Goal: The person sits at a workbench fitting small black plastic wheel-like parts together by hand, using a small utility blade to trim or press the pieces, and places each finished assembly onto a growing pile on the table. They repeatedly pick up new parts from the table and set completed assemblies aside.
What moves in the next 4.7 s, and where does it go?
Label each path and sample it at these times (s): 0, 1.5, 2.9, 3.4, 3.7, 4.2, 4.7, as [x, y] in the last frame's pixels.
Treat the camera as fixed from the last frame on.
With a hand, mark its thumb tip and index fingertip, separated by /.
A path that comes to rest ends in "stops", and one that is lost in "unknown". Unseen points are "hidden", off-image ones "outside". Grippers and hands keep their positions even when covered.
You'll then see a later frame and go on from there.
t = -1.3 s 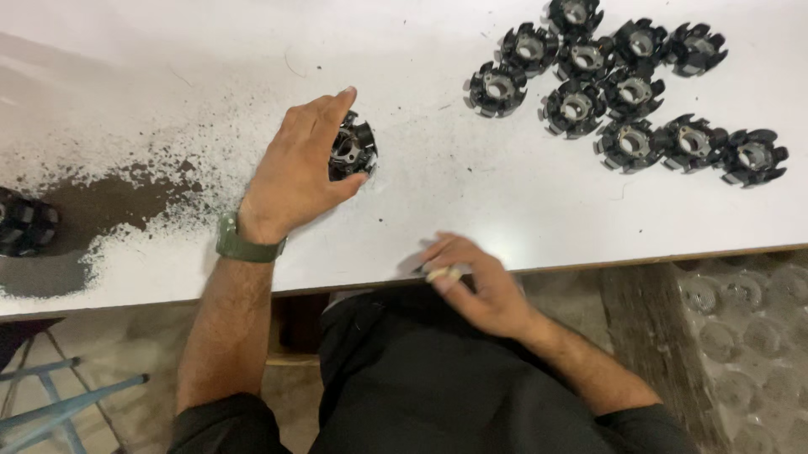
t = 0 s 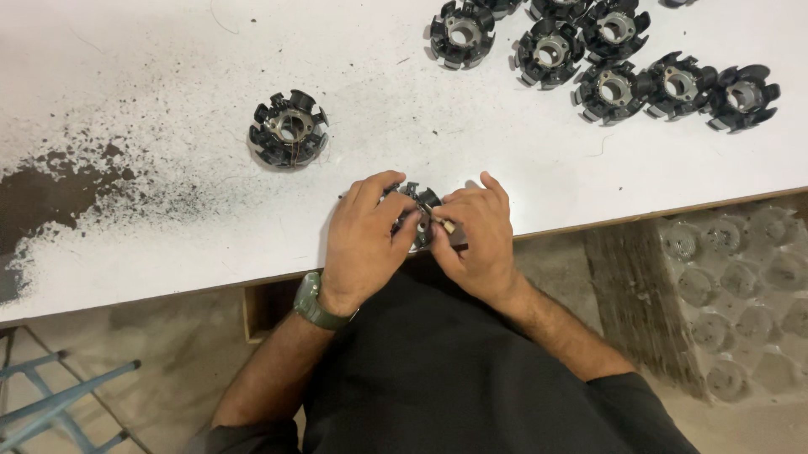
small utility blade: [444, 223] [448, 220] [448, 234] [477, 203] [496, 183] [465, 201] [444, 207]
black wheel-like part: [407, 217] [410, 219] [415, 232] [415, 230] [457, 179] [505, 116] [505, 116]
black wheel-like part: [288, 126] [288, 126] [288, 126] [288, 126] [288, 126] [369, 178] [406, 214]
left hand: [415, 218]/[409, 207] [400, 201]/[392, 195] [406, 224]/[405, 206] [410, 225]/[408, 211] [359, 180]/[326, 145] [401, 216]/[362, 129] [401, 195]/[388, 188]
right hand: [439, 226]/[441, 211] [443, 218]/[445, 206] [440, 232]/[439, 221] [430, 230]/[431, 223] [480, 180]/[488, 170] [463, 210]/[471, 196] [441, 212]/[448, 199]

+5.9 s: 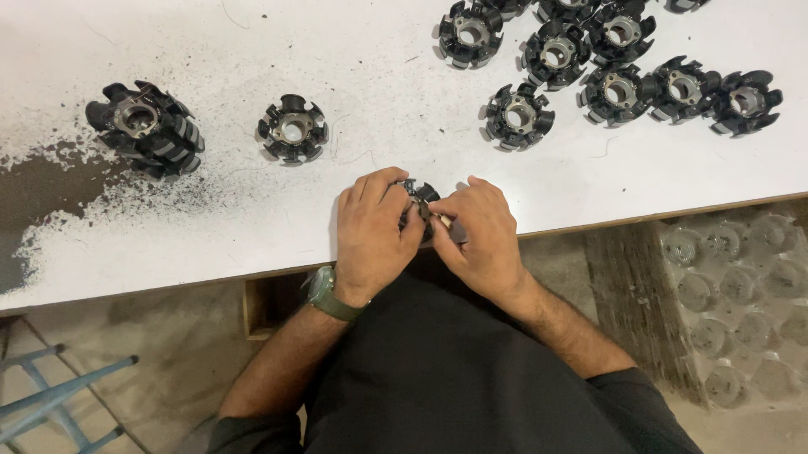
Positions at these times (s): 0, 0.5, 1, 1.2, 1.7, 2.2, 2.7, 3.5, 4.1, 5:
small utility blade: [442, 219] [441, 222] [451, 209] [450, 208] [443, 224] [476, 187] [509, 150] [447, 219] [446, 225] [440, 229]
black wheel-like part: [414, 212] [414, 213] [411, 214] [408, 217] [418, 222] [422, 221] [496, 160] [509, 154] stops
black wheel-like part: [292, 129] [292, 129] [292, 129] [292, 129] [292, 129] [292, 129] [299, 122] [407, 220] stops
left hand: [414, 208]/[407, 204] [410, 210]/[403, 209] [404, 201]/[402, 190] [407, 215]/[407, 202] [404, 210]/[401, 201] [408, 222]/[406, 209] [343, 129]/[270, 73] [411, 220]/[401, 214] [415, 230]/[414, 207] [416, 219]/[407, 215]
right hand: [434, 219]/[436, 207] [434, 222]/[432, 209] [441, 206]/[443, 194] [439, 206]/[440, 194] [433, 226]/[434, 212] [430, 224]/[429, 214] [506, 155]/[508, 142] [441, 219]/[443, 206] [438, 225]/[440, 210] [435, 230]/[434, 218]

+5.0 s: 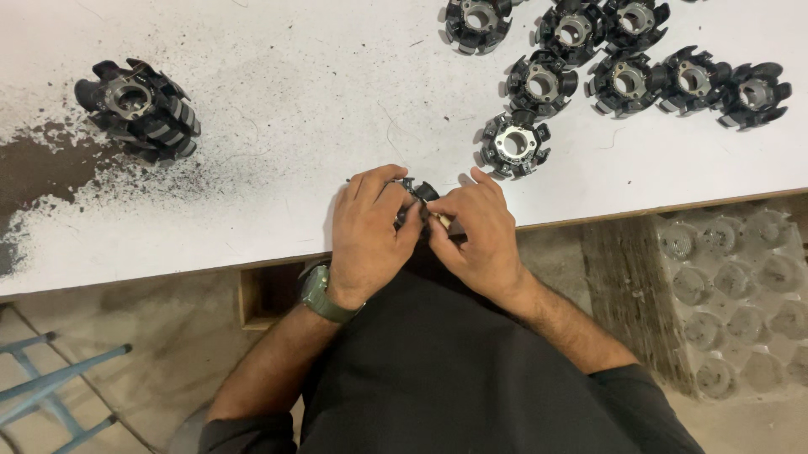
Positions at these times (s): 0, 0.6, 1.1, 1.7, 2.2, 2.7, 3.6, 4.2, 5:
small utility blade: [441, 219] [439, 217] [448, 210] [447, 205] [442, 216] [455, 196] [477, 161] [502, 165] [441, 212]
black wheel-like part: [514, 144] [514, 144] [514, 144] [514, 144] [514, 144] [514, 144] [558, 149] [567, 146] [567, 146]
black wheel-like part: [410, 211] [411, 210] [408, 210] [409, 211] [415, 215] [417, 217] [443, 87] stops
black wheel-like part: [125, 96] [125, 96] [125, 96] [125, 96] [125, 96] [125, 96] [147, 98] [276, 162] [404, 207]
black wheel-like part: [146, 117] [146, 117] [146, 117] [146, 117] [146, 117] [146, 117] [167, 118] [191, 133] [227, 154]
left hand: [416, 208]/[407, 204] [408, 205]/[399, 203] [407, 206]/[400, 195] [397, 205]/[397, 198] [402, 202]/[403, 188] [402, 212]/[401, 205] [199, 115]/[72, 43] [330, 195]/[246, 80] [404, 210]/[399, 200]
right hand: [435, 220]/[435, 208] [433, 220]/[434, 208] [439, 208]/[439, 196] [436, 207]/[438, 194] [433, 216]/[434, 204] [427, 219]/[429, 209] [475, 168]/[478, 158] [499, 171]/[508, 160] [433, 214]/[436, 201]

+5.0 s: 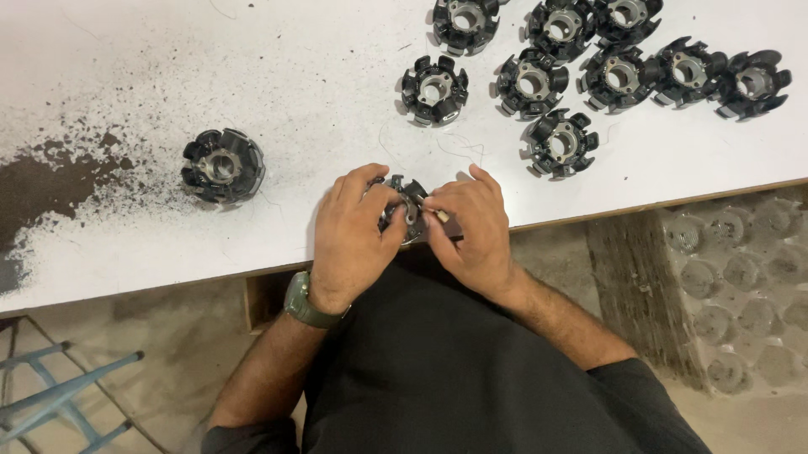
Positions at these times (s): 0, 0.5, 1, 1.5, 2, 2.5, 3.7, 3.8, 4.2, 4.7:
small utility blade: [437, 213] [432, 218] [433, 219] [442, 205] [440, 202] [433, 218] [480, 185] [483, 183] [459, 196] [433, 214]
black wheel-like part: [399, 209] [398, 210] [400, 210] [398, 212] [397, 210] [405, 216] [494, 133] stops
black wheel-like part: [221, 164] [221, 164] [221, 164] [221, 164] [221, 164] [221, 164] [354, 195] [392, 206] [396, 210] [399, 209]
left hand: [400, 212]/[394, 202] [401, 215]/[396, 203] [404, 211]/[395, 209] [394, 204]/[385, 180] [393, 212]/[394, 196] [394, 205]/[390, 193] [396, 224]/[342, 145] [428, 229]/[385, 168] [373, 190]/[362, 175] [400, 209]/[392, 203]
right hand: [429, 215]/[431, 202] [425, 219]/[422, 205] [425, 218]/[424, 208] [435, 208]/[432, 195] [431, 204]/[429, 190] [425, 218]/[423, 207] [476, 186]/[481, 175] [481, 190]/[489, 178] [457, 201]/[462, 193] [427, 217]/[424, 202]

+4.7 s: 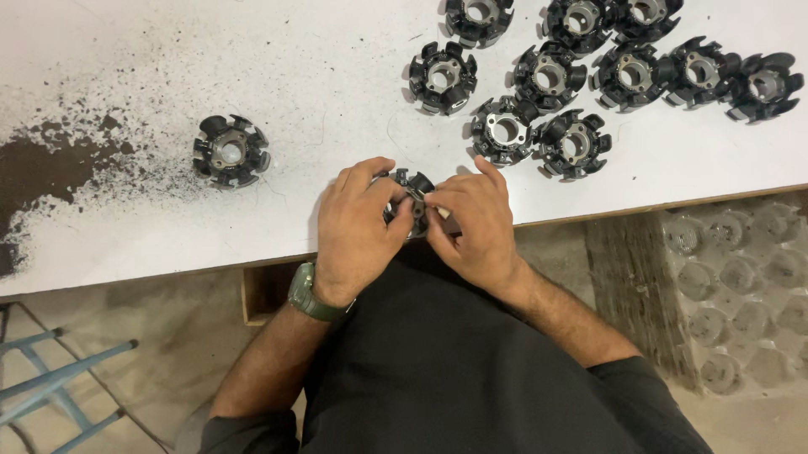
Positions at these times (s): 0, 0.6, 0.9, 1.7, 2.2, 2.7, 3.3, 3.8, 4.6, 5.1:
small utility blade: [439, 209] [439, 211] [438, 214] [451, 198] [443, 212] [441, 193] [438, 171] [462, 125] [431, 226] [431, 215]
black wheel-like part: [504, 130] [504, 130] [504, 130] [504, 130] [504, 130] [504, 130] [504, 130] [532, 111] [520, 120] [520, 120]
black wheel-like part: [405, 203] [407, 204] [409, 204] [407, 206] [415, 210] [417, 210] [435, 136] [454, 91] stops
black wheel-like part: [230, 150] [230, 150] [230, 150] [230, 150] [230, 150] [230, 150] [228, 147] [389, 223] [392, 218] [389, 210]
left hand: [406, 203]/[398, 197] [409, 203]/[400, 200] [404, 207]/[397, 204] [396, 199]/[396, 187] [403, 197]/[401, 184] [402, 208]/[400, 193] [277, 148]/[191, 107] [404, 247]/[406, 170] [398, 218]/[394, 204] [398, 216]/[396, 205]
right hand: [432, 212]/[431, 197] [431, 212]/[430, 199] [430, 213]/[428, 202] [442, 198]/[443, 186] [435, 212]/[434, 200] [430, 212]/[431, 203] [442, 179]/[437, 166] [464, 131]/[460, 118] [422, 230]/[424, 216] [424, 217]/[424, 203]

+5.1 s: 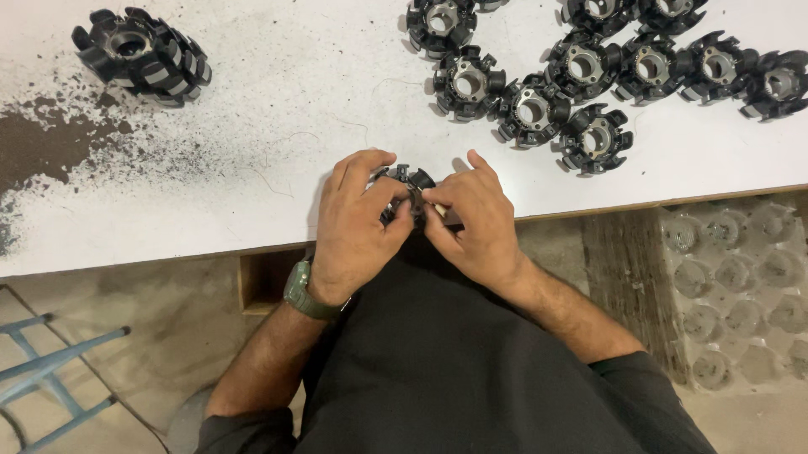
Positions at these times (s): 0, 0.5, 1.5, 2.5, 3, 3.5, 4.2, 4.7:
small utility blade: [437, 207] [441, 208] [445, 192] [442, 191] [437, 204] [437, 206] [496, 115] [402, 190]
black wheel-like part: [404, 198] [405, 200] [404, 195] [403, 200] [409, 202] [414, 201] [474, 128] [465, 113]
stack of black wheel-like parts: [141, 57] [141, 57] [141, 57] [141, 57] [141, 57] [141, 57] [141, 57] [217, 104]
left hand: [403, 206]/[401, 196] [406, 200]/[397, 199] [402, 189]/[390, 173] [391, 199]/[391, 187] [397, 186]/[395, 175] [397, 196]/[396, 185] [144, 50]/[47, 13] [266, 147]/[155, 16]
right hand: [429, 208]/[430, 194] [431, 210]/[431, 197] [435, 190]/[437, 181] [431, 193]/[432, 180] [429, 205]/[428, 193] [428, 206]/[427, 194] [490, 121]/[491, 107] [406, 200]/[405, 187]

